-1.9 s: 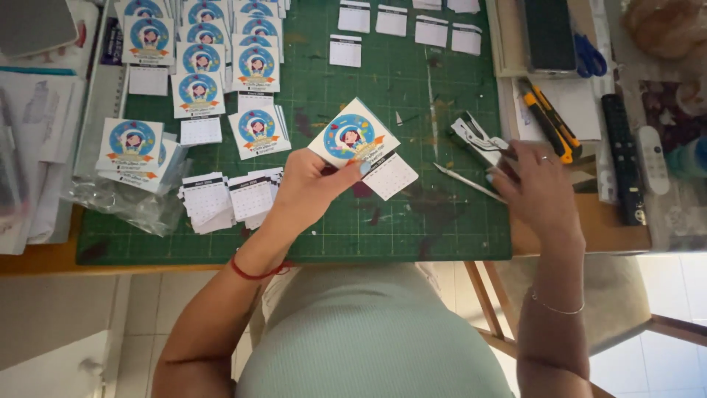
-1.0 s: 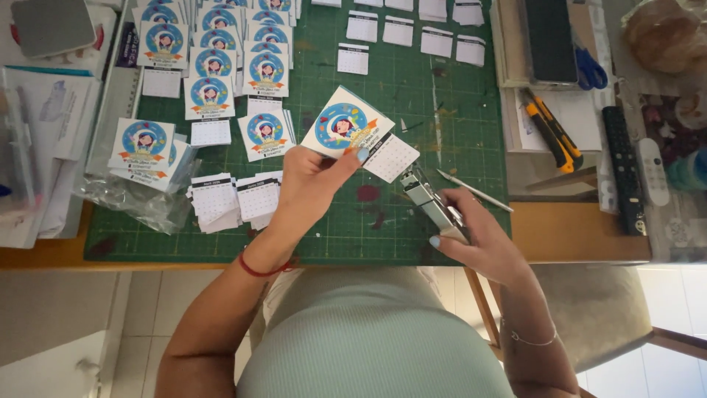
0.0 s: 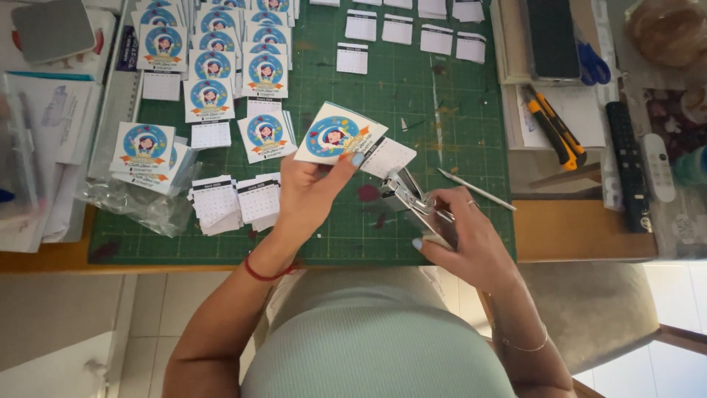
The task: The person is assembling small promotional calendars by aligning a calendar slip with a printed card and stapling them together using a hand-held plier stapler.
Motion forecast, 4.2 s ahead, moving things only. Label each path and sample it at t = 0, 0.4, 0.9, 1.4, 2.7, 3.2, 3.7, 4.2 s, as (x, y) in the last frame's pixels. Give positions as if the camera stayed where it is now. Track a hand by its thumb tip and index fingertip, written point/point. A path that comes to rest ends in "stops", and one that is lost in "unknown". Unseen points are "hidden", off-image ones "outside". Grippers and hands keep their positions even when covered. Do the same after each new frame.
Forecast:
metal plier stapler: (421, 208) (418, 195) (421, 182) (428, 170) (421, 173) (423, 176) (424, 172) (417, 148)
printed card with calendar slip: (351, 142) (365, 148) (364, 140) (365, 132) (372, 128) (378, 131) (379, 124) (395, 88)
left hand: (355, 162)/(355, 150) (370, 169)/(371, 165) (364, 161)/(363, 180) (369, 146)/(357, 181) (369, 150)/(358, 179) (372, 151)/(364, 176) (375, 148)/(360, 179) (432, 180)/(410, 146)
right hand: (422, 249)/(431, 204) (431, 235)/(427, 186) (431, 217)/(421, 173) (435, 201)/(429, 166) (415, 192)/(420, 175) (417, 197)/(422, 178) (414, 189)/(422, 190) (398, 175)/(400, 158)

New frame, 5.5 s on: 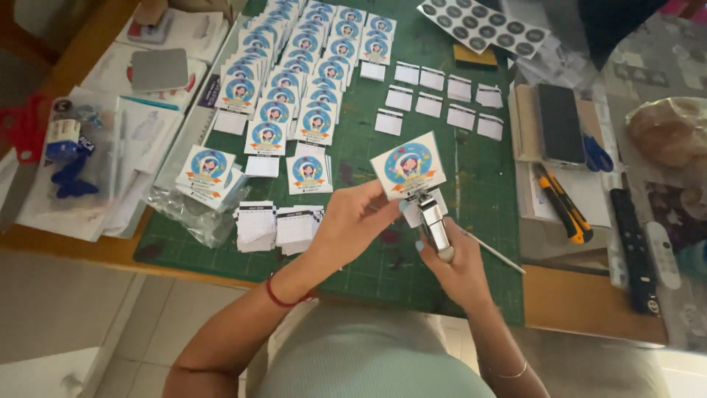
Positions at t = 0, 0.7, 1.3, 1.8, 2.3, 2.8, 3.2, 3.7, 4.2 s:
metal plier stapler: (435, 224) (466, 225) (494, 223) (490, 223) (491, 226) (487, 227) (486, 228) (484, 232) (475, 239)
printed card with calendar slip: (412, 176) (383, 113) (374, 53) (373, 55) (373, 63) (374, 73) stops
left hand: (406, 201)/(407, 198) (371, 135)/(372, 136) (368, 56)/(356, 60) (363, 70)/(356, 59) (355, 61)/(356, 42) (348, 68)/(375, 63) (361, 89)/(376, 89) (350, 89)/(361, 71) (309, 186)/(302, 153)
right hand: (420, 240)/(429, 245) (445, 245)/(449, 238) (459, 246)/(458, 231) (456, 247)/(455, 231) (455, 247)/(454, 236) (454, 247)/(454, 234) (454, 251)/(455, 234) (453, 253)/(458, 236) (450, 257)/(455, 238)

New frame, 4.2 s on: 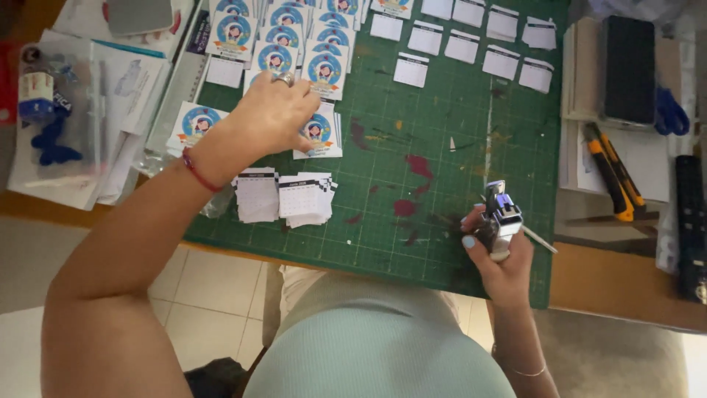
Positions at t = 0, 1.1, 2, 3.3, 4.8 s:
metal plier stapler: (500, 223) (531, 172) (547, 183) stops
printed card with blue logo: (316, 135) (325, 125) (393, 154) stops
small white calendar slip: (411, 70) (411, 70) (411, 70) (411, 67) (445, 185)
slim silver craft knife: (528, 232) (528, 232) (484, 167) (453, 86) (502, 209)
left hand: (314, 149)/(305, 110) (320, 125)/(323, 107) (400, 72)/(399, 52) (402, 64)/(412, 49) (430, 189)/(440, 178)
right hand: (469, 237)/(476, 215) (520, 195)/(553, 178) (493, 188)/(496, 186) (469, 96)/(455, 86) (492, 244)/(491, 213)

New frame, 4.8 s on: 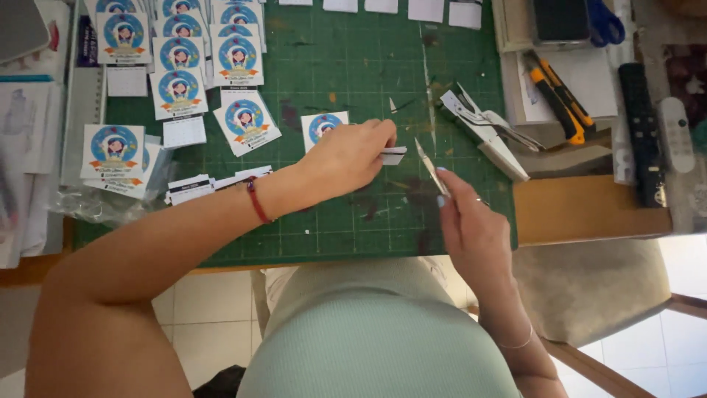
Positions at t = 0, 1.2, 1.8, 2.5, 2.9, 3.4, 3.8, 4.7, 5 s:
small white calendar slip: (391, 155) (390, 157) (392, 159) (410, 165) (409, 181) (405, 188) (408, 188) (409, 189) (416, 186)
slim silver craft knife: (434, 174) (412, 181) (429, 177) (422, 171) stops
left hand: (376, 162)/(384, 149) (376, 163)/(389, 143) (377, 163)/(389, 149) (404, 171)/(413, 157) (399, 183)/(405, 175) (389, 188)/(388, 188) (388, 188)/(386, 191) (362, 173)/(359, 163) (324, 157)/(310, 113)
right hand: (447, 205)/(439, 174) (422, 210)/(416, 178) (438, 203)/(435, 179) (425, 179)/(427, 167) (426, 179)/(422, 177) (424, 185)/(418, 169) (428, 196)/(418, 177) (438, 192)/(436, 188) (444, 188)/(443, 184)

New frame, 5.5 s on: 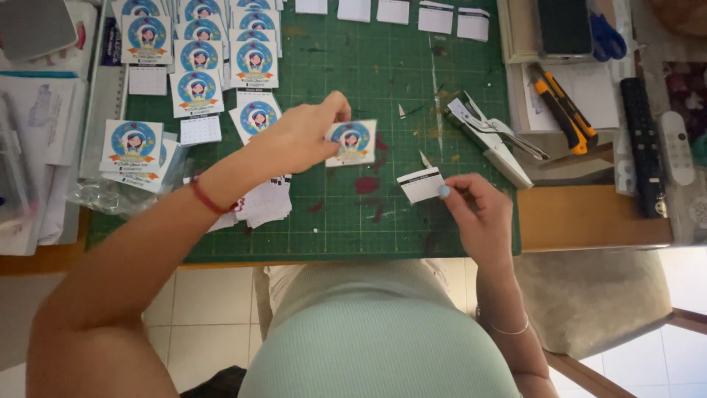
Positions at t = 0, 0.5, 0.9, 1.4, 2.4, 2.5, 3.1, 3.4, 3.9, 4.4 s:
printed card with blue logo: (351, 143) (400, 147) (382, 144) (384, 147) (401, 153) (397, 152) (387, 147) stops
small white calendar slip: (421, 185) (409, 184) (401, 187) (401, 188) (412, 198) (410, 196) stops
left hand: (334, 159)/(342, 129) (375, 170)/(375, 115) (379, 167)/(365, 123) (377, 167)/(367, 134) (403, 179)/(398, 157) (404, 175)/(400, 173) (393, 172)/(391, 174) (394, 174)/(392, 177) (394, 172)/(393, 179) (392, 173)/(390, 186)
right hand: (446, 189)/(445, 187) (429, 185)/(429, 182) (423, 189)/(423, 186) (423, 190)/(421, 189) (418, 176)/(419, 178) (420, 175)/(418, 175) (420, 181)/(414, 182) stops

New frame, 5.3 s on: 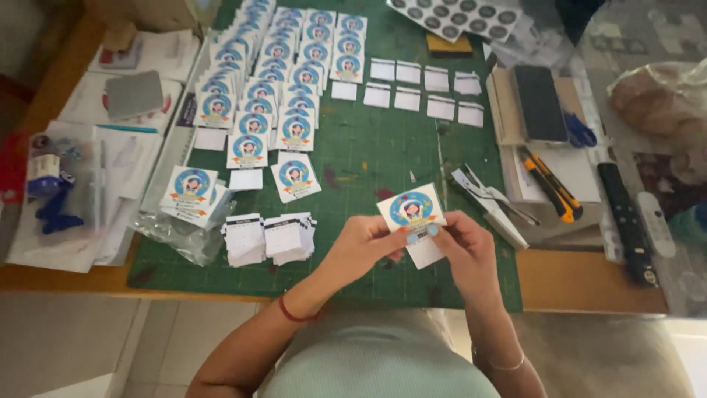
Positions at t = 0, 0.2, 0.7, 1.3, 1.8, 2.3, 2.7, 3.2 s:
metal plier stapler: (490, 205) (490, 205) (490, 205) (484, 200) (474, 222) (456, 244) (469, 252) (523, 234)
printed card with blue logo: (411, 212) (411, 213) (394, 208) (380, 220) (406, 236) (416, 276) (418, 279) (395, 241)
small white calendar slip: (425, 249) (425, 251) (411, 247) (402, 254) (422, 287) (412, 335) (412, 337) (403, 293)
left hand: (410, 235)/(404, 244) (410, 235)/(406, 246) (392, 231)/(391, 243) (382, 235)/(385, 248) (411, 260)/(425, 250) (405, 301)/(428, 299) (409, 304)/(428, 302) (393, 262)/(411, 253)
right hand: (428, 228)/(428, 231) (430, 231)/(427, 232) (470, 216)/(486, 207) (493, 222)/(505, 222) (493, 242)/(476, 229) (471, 255)/(450, 297) (496, 250)/(475, 304) (508, 254)/(497, 232)

